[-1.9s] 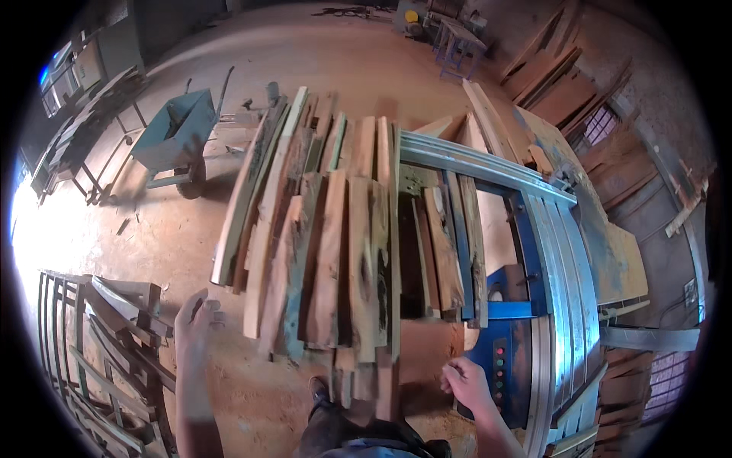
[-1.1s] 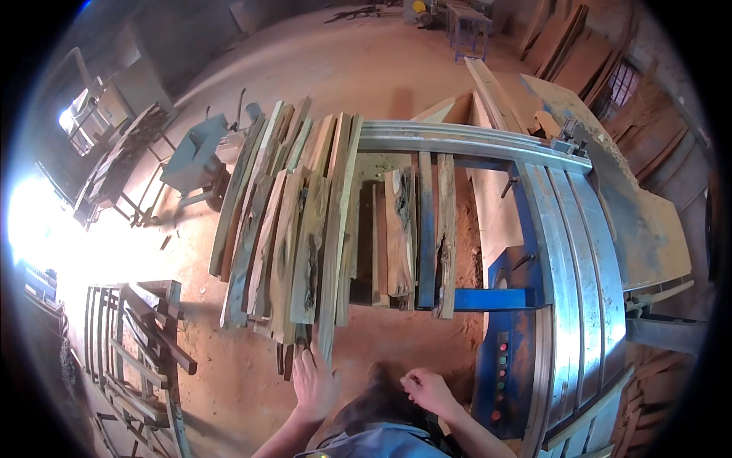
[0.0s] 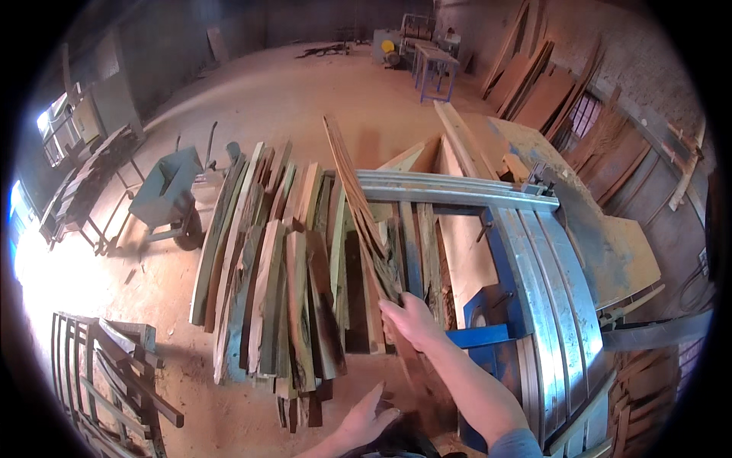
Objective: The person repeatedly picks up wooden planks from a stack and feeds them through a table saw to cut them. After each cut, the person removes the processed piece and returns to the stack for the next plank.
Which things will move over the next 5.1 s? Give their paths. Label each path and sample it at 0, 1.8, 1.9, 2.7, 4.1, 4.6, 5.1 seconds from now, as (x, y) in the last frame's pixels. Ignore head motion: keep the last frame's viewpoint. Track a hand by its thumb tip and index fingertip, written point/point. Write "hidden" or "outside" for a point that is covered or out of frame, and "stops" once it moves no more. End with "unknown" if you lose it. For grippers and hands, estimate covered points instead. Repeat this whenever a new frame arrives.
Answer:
long rough brown plank: (377, 258) (534, 280) (533, 278) (537, 262) (541, 241) stops
metal sliding saw table with fence: (555, 298) (556, 304) (554, 304) (545, 300) (542, 303) (538, 299) (538, 296)
left hand: (393, 410)/(379, 382) (489, 288)/(480, 296) (488, 287)/(481, 296) (507, 265)/(498, 267) (517, 239)/(506, 240) (510, 235)/(502, 244) (511, 236)/(500, 238)
right hand: (380, 305)/(383, 310) (477, 349)/(479, 339) (473, 350)/(475, 339) (458, 349)/(465, 341) (462, 353)/(461, 349) stops

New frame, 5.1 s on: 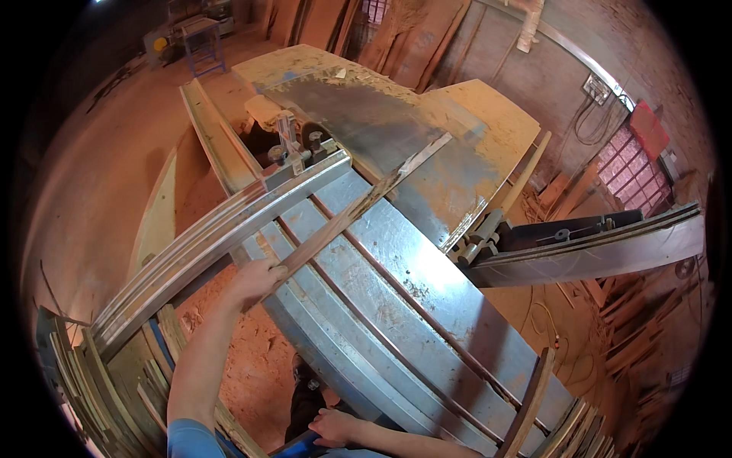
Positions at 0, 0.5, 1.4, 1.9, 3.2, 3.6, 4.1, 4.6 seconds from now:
long rough brown plank: (347, 218) (345, 206) (341, 193) (349, 188) (279, 159) (318, 258) (345, 224) (333, 211)
left hand: (284, 271)/(276, 273) (287, 262)/(272, 252) (285, 234)/(276, 227) (280, 237)/(271, 226) (214, 276)/(174, 229) (214, 303)/(207, 291) (278, 267)/(273, 255) (293, 243)/(280, 231)
right hand: (318, 444)/(319, 431) (320, 443)/(321, 430) (322, 448)/(323, 435) (313, 443)/(316, 431) (379, 274)/(400, 261) (396, 244)/(393, 223) (319, 432)/(312, 415) (333, 440)/(336, 425)

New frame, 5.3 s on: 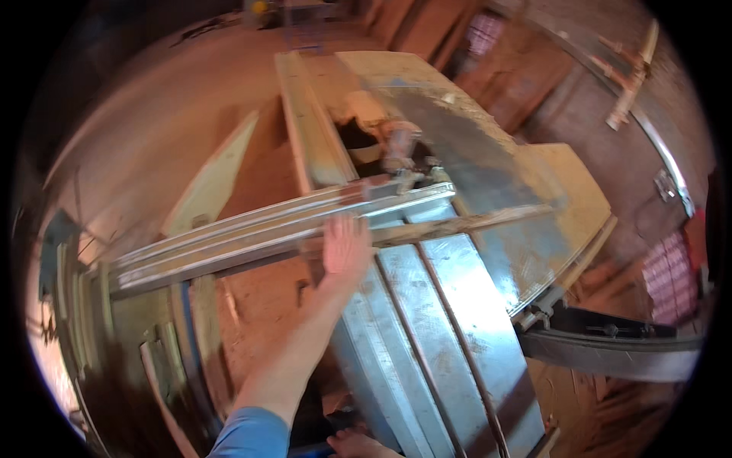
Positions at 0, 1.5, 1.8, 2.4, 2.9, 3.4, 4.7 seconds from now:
long rough brown plank: (429, 230) (434, 211) (433, 209) (432, 210) (392, 219) (392, 222) (380, 323)
short sawn brown plank piece: hidden hidden hidden hidden (499, 191) (498, 194) (604, 356)
metal sliding saw table with fence: (440, 338) (422, 331) (418, 327) (430, 329) (432, 317) (436, 310) (456, 369)
left hand: (377, 249)/(366, 220) (371, 239)/(349, 200) (368, 239)/(346, 200) (368, 239)/(347, 199) (368, 238)/(349, 200) (356, 243)/(354, 213) (343, 370)/(337, 360)
right hand: outside/(335, 444) (320, 452)/(319, 439) (322, 449)/(321, 438) (333, 450)/(326, 442) (511, 262)/(513, 260) (492, 215)/(494, 190) (588, 350)/(594, 335)

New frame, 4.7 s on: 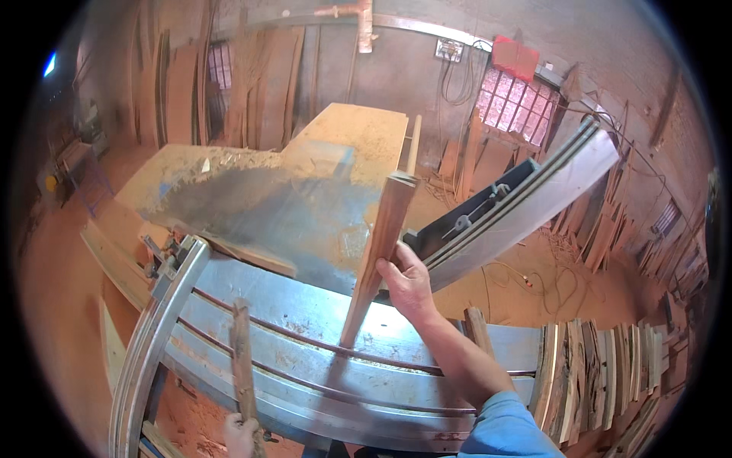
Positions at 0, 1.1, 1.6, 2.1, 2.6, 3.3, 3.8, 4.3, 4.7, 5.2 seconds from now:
long rough brown plank: (244, 372) (310, 385) (305, 368) (315, 383) (319, 386) (331, 381) (333, 387) (336, 392) (335, 398) (336, 399)
short sawn brown plank piece: (379, 258) (391, 373) (389, 377) (389, 384) (385, 367) (379, 386) (374, 393) stops
left hand: (252, 421)/(245, 417) (310, 424)/(318, 421) (315, 422)/(294, 412) (315, 416)/(322, 411) (314, 412)/(325, 412) (347, 422)/(325, 403) (353, 429)/(338, 419) (354, 431)/(349, 422) (351, 438)/(351, 434) (353, 439)/(352, 435)
right hand: (377, 262)/(375, 243) (390, 333)/(385, 336) (400, 331)/(391, 337) (396, 334)/(386, 341) (389, 336)/(374, 352) (376, 380)/(373, 382) (367, 388)/(366, 385) (363, 390)/(360, 387) (370, 380)/(358, 388) (368, 382)/(364, 389)

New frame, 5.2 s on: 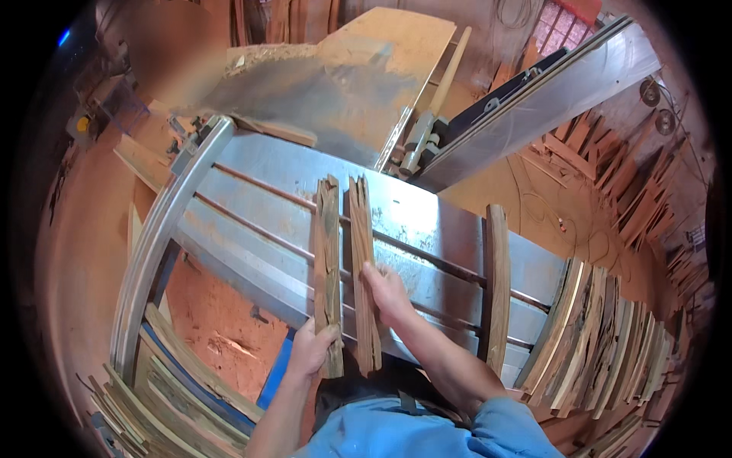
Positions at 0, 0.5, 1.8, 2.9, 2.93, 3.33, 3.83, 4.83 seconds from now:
long rough brown plank: (328, 275) (327, 272) (343, 271) hidden hidden hidden hidden hidden
plank with dark knot: hidden hidden hidden hidden hidden outside outside (219, 454)
left hand: (336, 325)/(337, 322) (336, 321)/(336, 319) (354, 344)/(346, 319) (326, 358)/(309, 324) (327, 357)/(310, 325) (309, 391)/(285, 372) outside outside
right hand: (366, 261)/(361, 270) (370, 254)/(358, 266) (358, 270)/(346, 281) (580, 345)/(599, 337) (583, 345)/(601, 335) (487, 248)/(484, 234) (323, 374)/(315, 366) outside

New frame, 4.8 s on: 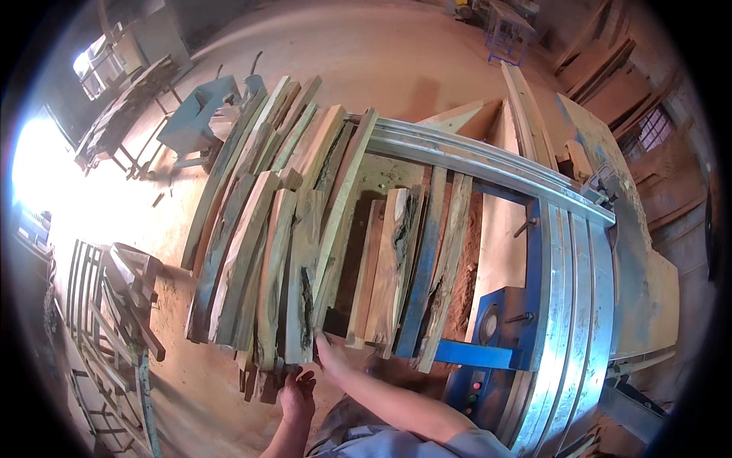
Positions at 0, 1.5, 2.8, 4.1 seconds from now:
smooth brown plank: hidden (403, 292) (446, 268) (550, 294)
plank with dark knot: (303, 273) (321, 276) stops
left hand: (290, 371)/(298, 368) (387, 360)/(384, 339) (426, 361)/(430, 331) (332, 383)/(334, 381)
right hand: (314, 331)/(309, 336) (432, 381)/(406, 375) (409, 380)/(414, 364) (542, 368)/(551, 368)

